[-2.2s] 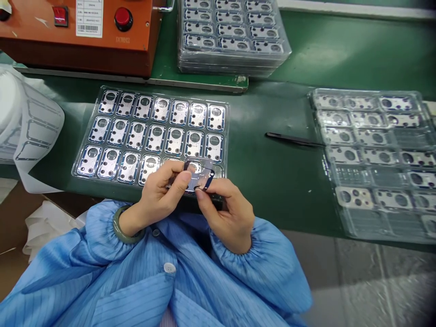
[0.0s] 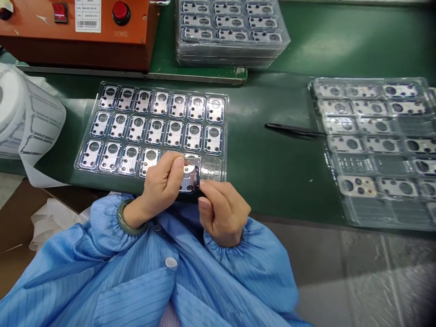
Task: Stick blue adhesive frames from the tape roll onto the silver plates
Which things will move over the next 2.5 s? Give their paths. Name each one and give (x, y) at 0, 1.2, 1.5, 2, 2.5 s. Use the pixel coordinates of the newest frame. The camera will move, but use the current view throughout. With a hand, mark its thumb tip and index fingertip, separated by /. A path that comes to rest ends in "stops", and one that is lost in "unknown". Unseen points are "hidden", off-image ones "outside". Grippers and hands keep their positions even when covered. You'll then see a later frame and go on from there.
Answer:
silver plate with blue frame: (189, 176) (189, 185) (191, 187) (187, 181) (184, 184)
left hand: (181, 159)/(188, 165) (185, 167)/(187, 180) (188, 167)/(189, 181) (190, 170)/(190, 171) (178, 170)/(186, 174)
right hand: (200, 197)/(196, 183) (202, 174)/(199, 185) (200, 168)/(198, 183) (190, 177)/(192, 180) (188, 179)/(189, 182)

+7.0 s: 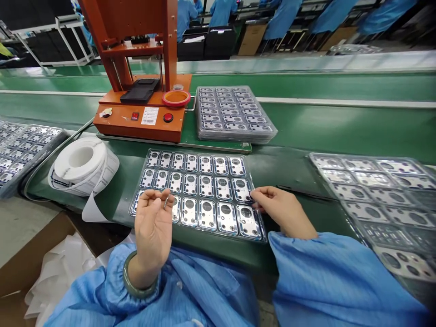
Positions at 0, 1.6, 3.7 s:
left hand: (158, 197)/(154, 194) (150, 187)/(145, 185) (196, 162)/(195, 165)

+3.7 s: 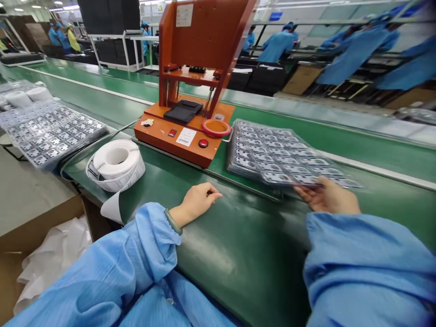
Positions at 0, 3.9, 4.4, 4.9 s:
stack of clear trays of plates: (54, 134) (54, 134) (66, 131) (63, 129)
left hand: (221, 194)/(218, 196) (58, 164)/(53, 160) (33, 156)/(49, 158) (44, 146)/(46, 144)

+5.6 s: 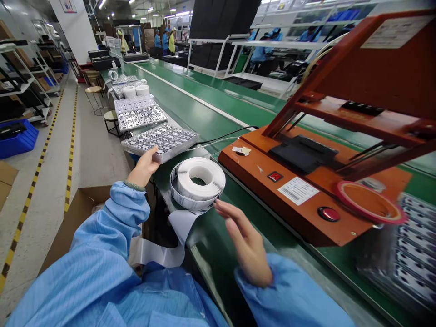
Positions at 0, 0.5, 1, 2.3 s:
stack of clear trays of plates: (160, 142) (162, 147) (158, 156) (247, 277)
left hand: (155, 144)/(155, 143) (159, 155)/(162, 157) (124, 152)/(139, 152) (190, 220)/(199, 202)

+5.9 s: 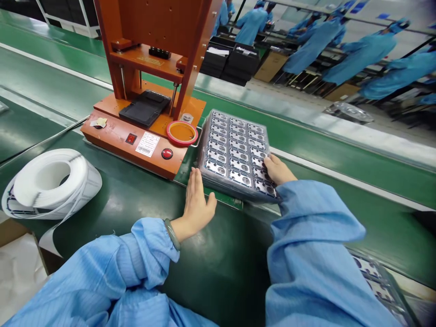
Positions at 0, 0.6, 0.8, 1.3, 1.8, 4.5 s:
stack of clear trays of plates: (237, 153) (237, 153) (236, 153) (235, 148) (236, 149) (210, 140)
left hand: (214, 195)/(199, 169) (203, 188)/(197, 166) (201, 190)/(197, 171) (200, 192)/(198, 173) (199, 193)/(198, 173) outside
right hand: (257, 158)/(253, 157) (264, 155)/(264, 152) (222, 179)/(220, 167) (229, 174)/(225, 168) (221, 179)/(218, 171) (111, 229)/(101, 213)

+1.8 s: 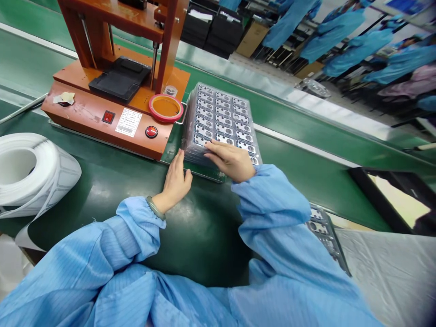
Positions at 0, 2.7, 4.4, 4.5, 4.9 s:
stack of clear trays of plates: (222, 123) (196, 114) stops
left hand: (187, 170)/(185, 151) outside outside outside outside
right hand: (208, 154)/(205, 146) (100, 216)/(87, 202) unknown

